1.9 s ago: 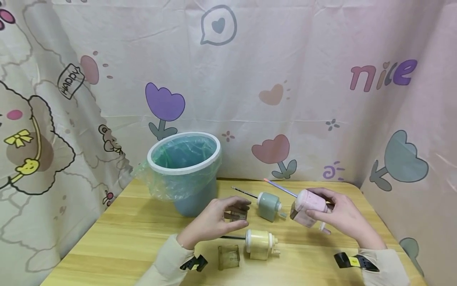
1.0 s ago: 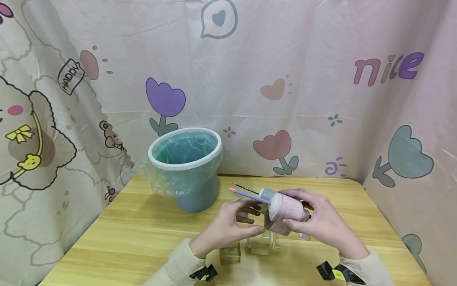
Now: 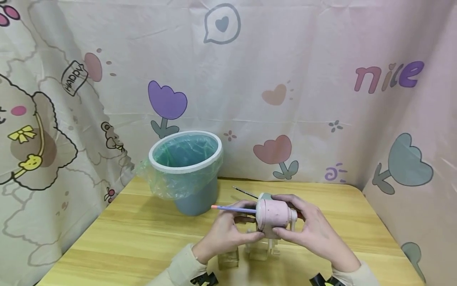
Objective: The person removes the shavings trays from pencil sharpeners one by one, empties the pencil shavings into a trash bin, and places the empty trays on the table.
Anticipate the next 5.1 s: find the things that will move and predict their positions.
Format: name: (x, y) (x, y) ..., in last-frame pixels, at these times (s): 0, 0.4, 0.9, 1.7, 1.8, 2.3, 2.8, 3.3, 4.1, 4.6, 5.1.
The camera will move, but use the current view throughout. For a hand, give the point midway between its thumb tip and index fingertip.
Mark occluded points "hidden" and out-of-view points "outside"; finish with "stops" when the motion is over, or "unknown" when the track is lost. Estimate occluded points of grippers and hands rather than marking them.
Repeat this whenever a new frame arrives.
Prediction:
pink pencil sharpener with purple pencil: (273, 216) (273, 216) (274, 216) (278, 214) (278, 214) (285, 210) (296, 203) (306, 200) (318, 209) (320, 212) (324, 212)
clear pinkish shavings tray: (268, 230) (268, 231) (267, 231) (264, 227) (264, 227) (261, 220) (259, 211) stops
left hand: (260, 222) (259, 223) (259, 223) (255, 221) (255, 221) (252, 219) (248, 214) stops
right hand: (269, 215) (268, 217) (269, 218) (274, 216) (274, 215) (281, 210) (293, 202) (304, 199) (316, 209) (319, 212) (323, 212)

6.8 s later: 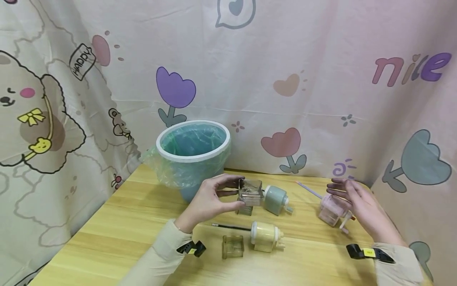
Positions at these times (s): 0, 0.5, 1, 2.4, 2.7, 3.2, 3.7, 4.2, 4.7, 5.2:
clear pinkish shavings tray: (251, 192) (234, 182) (215, 167) (172, 140) (171, 139) (171, 140) (173, 144) (175, 143) stops
left hand: (240, 194) (223, 184) (203, 167) (161, 141) (162, 138) (167, 138) (174, 141) (176, 141) (177, 143) (172, 137)
right hand: (336, 183) (311, 173) (283, 162) (218, 145) stops

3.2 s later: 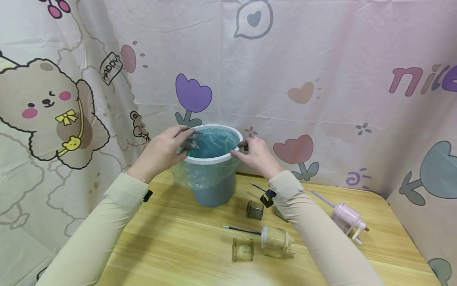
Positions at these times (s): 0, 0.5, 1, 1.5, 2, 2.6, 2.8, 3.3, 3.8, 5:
clear pinkish shavings tray: (189, 142) (190, 145) (192, 145) (194, 146) (193, 143) (200, 143) (208, 145) (236, 155) (268, 172) (313, 214)
left hand: (185, 140) (191, 143) (193, 143) (193, 145) (189, 139) (192, 142) (199, 145) (226, 156) (259, 173) (304, 214)
right hand: (231, 150) (231, 149) (231, 149) (232, 149) (232, 151) (247, 153) (253, 156) (271, 162) (293, 172) (337, 195)

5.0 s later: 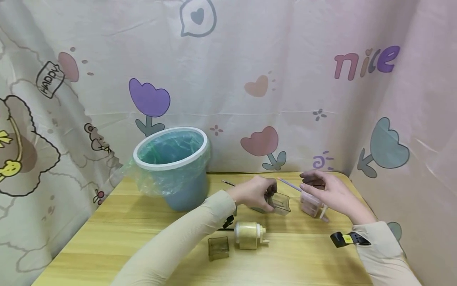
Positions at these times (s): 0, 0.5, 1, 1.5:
clear pinkish shavings tray: (279, 203) (289, 208) (291, 216) (290, 219)
left hand: (271, 205) (280, 209) (282, 217) (277, 221)
right hand: (298, 182) (303, 187) (305, 189) (306, 191)

